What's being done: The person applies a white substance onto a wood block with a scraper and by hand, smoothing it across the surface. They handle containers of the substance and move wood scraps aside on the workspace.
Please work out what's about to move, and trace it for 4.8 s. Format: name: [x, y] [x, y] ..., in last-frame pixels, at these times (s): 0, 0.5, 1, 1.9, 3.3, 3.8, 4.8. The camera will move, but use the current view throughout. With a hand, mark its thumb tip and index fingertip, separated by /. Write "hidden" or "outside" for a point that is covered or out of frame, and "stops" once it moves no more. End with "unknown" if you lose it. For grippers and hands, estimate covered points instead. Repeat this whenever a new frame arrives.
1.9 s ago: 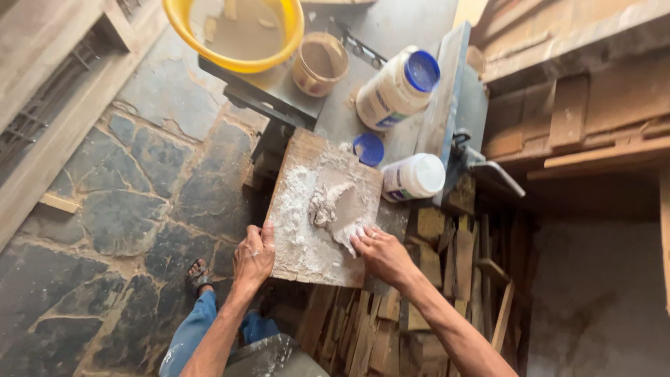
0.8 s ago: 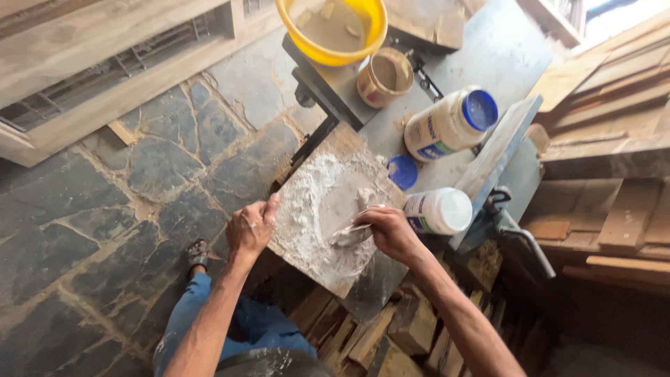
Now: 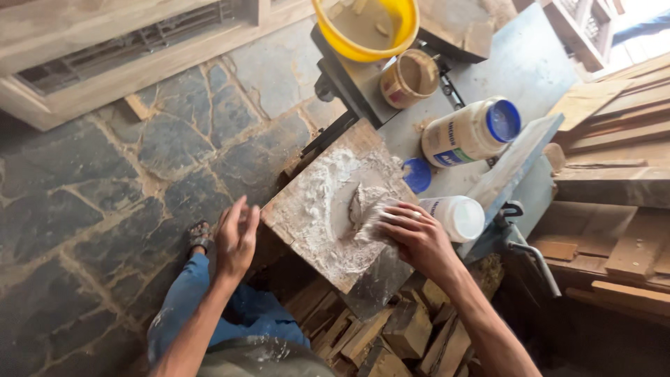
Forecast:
small flat metal scraper: [375, 225] [342, 196] [345, 203] [382, 186] [348, 217] [382, 174] [355, 160]
lump of white putty: [366, 209] [338, 204] [342, 219] [361, 208] [349, 216] [364, 186] [343, 189]
left hand: [255, 212]/[246, 201] outside/[272, 376] outside [258, 252]/[238, 233] [255, 183]/[260, 171] [256, 179]/[262, 169] [279, 157]/[278, 150]
right hand: [388, 240]/[375, 225] [359, 229]/[335, 227] [365, 231]/[344, 233] [393, 189]/[379, 182] [364, 223]/[355, 226] [388, 191]/[389, 185] [365, 167]/[361, 158]

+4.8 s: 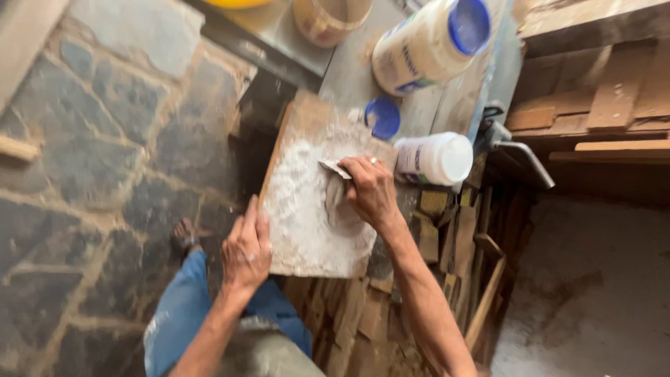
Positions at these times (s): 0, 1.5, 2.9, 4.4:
small flat metal scraper: [336, 169] [345, 140] [367, 202] [338, 163]
lump of white putty: [335, 194] [341, 169] [342, 188] [345, 203]
left hand: [261, 214]/[251, 195] [266, 215]/[256, 195] [272, 222]/[254, 205] [268, 292]/[244, 278]
right hand: [351, 172]/[342, 163] [360, 142]/[358, 138] [383, 216]/[368, 205] [354, 171]/[335, 175]

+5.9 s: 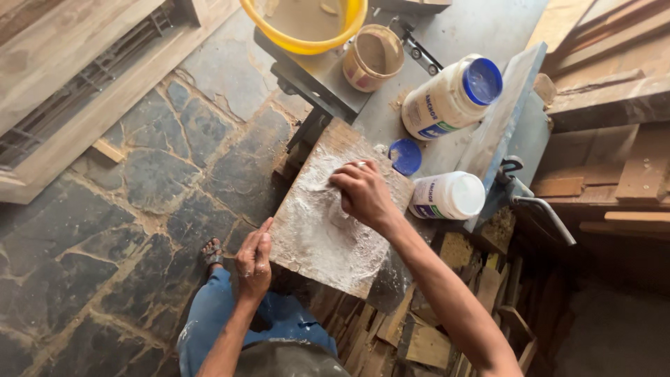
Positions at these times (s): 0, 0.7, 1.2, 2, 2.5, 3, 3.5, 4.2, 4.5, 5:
small flat metal scraper: [337, 184] [375, 214] [383, 246] [304, 305] [269, 302] [277, 257] [280, 263] [311, 247] [312, 252] [338, 213]
lump of white putty: [341, 207] [357, 209] [356, 174] stops
left hand: [265, 234]/[270, 218] [270, 214]/[262, 192] [371, 123]/[383, 122] [375, 127]/[377, 129] [366, 136]/[369, 119] [366, 126]/[371, 122] [361, 127]/[361, 122] [377, 161]/[396, 167] [356, 149]/[377, 156] [356, 126]/[373, 152]
right hand: [343, 180]/[330, 181] [395, 218]/[376, 211] [390, 262]/[387, 241] [298, 326]/[309, 303] [262, 325]/[275, 305] [265, 272]/[277, 261] [271, 278]/[282, 265] [302, 260]/[312, 244] [302, 268]/[314, 252] [337, 236]/[343, 216]

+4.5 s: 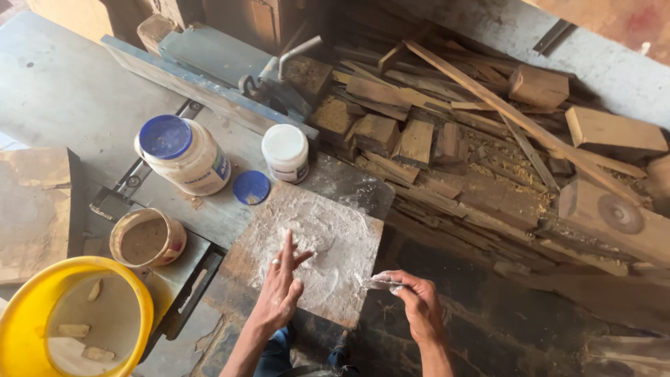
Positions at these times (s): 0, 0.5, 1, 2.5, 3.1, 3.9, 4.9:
small flat metal scraper: [381, 282] [346, 269] [355, 269] [337, 244] [371, 262] [326, 245] [322, 267]
lump of white putty: [307, 241] [307, 241] [307, 241] [319, 261] [334, 250] [310, 257] [329, 282]
left hand: [291, 279]/[286, 231] [274, 296]/[284, 240] [277, 303]/[276, 243] [335, 315]/[328, 301] [361, 319]/[329, 300] [350, 326]/[318, 314] [347, 327]/[331, 319]
right hand: [396, 291]/[380, 279] [367, 267]/[349, 265] [369, 265]/[355, 266] [342, 238]/[343, 238] [364, 242]/[375, 243] [339, 249]/[323, 243] [346, 257]/[335, 281]

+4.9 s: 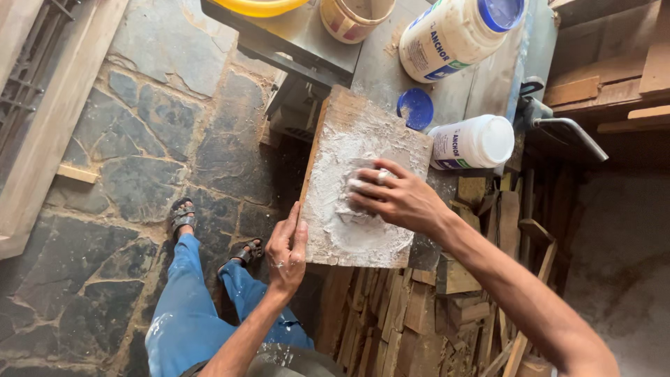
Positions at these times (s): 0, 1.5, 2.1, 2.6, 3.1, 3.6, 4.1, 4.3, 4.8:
small flat metal scraper: [361, 178] [378, 192] [396, 205] [375, 180] [394, 181] [368, 180] [383, 207] [386, 212] [428, 152]
lump of white putty: [354, 191] [353, 193] [365, 188] [360, 172] [372, 201] [351, 189] [356, 183] [355, 188] [392, 122]
left hand: [302, 224]/[297, 204] [298, 215]/[288, 187] [299, 212]/[288, 180] [299, 218]/[292, 188] [297, 213]/[288, 186] [294, 211]/[282, 184] [296, 202]/[285, 171] [295, 201]/[286, 168] [297, 207]/[288, 173]
right hand: [377, 202]/[351, 198] [388, 196]/[392, 200] [414, 203]/[414, 206] [380, 188]/[379, 170] [408, 184]/[397, 174] [391, 178]/[385, 176] [396, 207]/[395, 222] [397, 214]/[391, 216] [418, 163]/[421, 143]

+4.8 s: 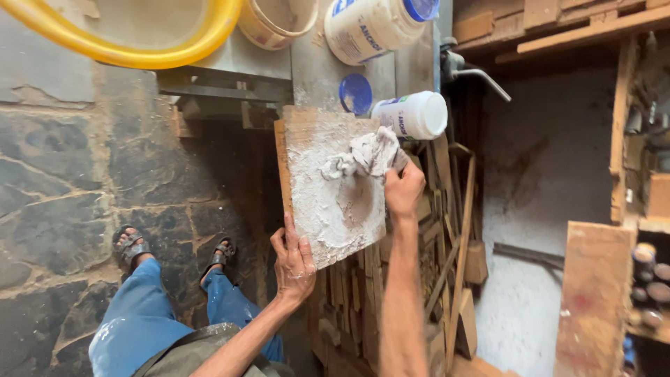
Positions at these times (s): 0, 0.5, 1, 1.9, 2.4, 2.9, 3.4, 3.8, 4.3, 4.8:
small flat metal scraper: [396, 159] [354, 209] [357, 144] [370, 179] [356, 208] [353, 141] [349, 180] [360, 216] [346, 203] [361, 140]
lump of white putty: [370, 153] [348, 178] [349, 177] [357, 187] [351, 182] [349, 166] [335, 182] [348, 224] [347, 192] [356, 158]
right hand: [390, 170]/[388, 152] [371, 214]/[360, 202] [378, 135]/[367, 139] [392, 177]/[377, 175] [366, 219]/[362, 217] [369, 139]/[365, 133] [365, 174]/[356, 178] [383, 207]/[367, 214] [349, 219]/[345, 209] [375, 139]/[371, 132]

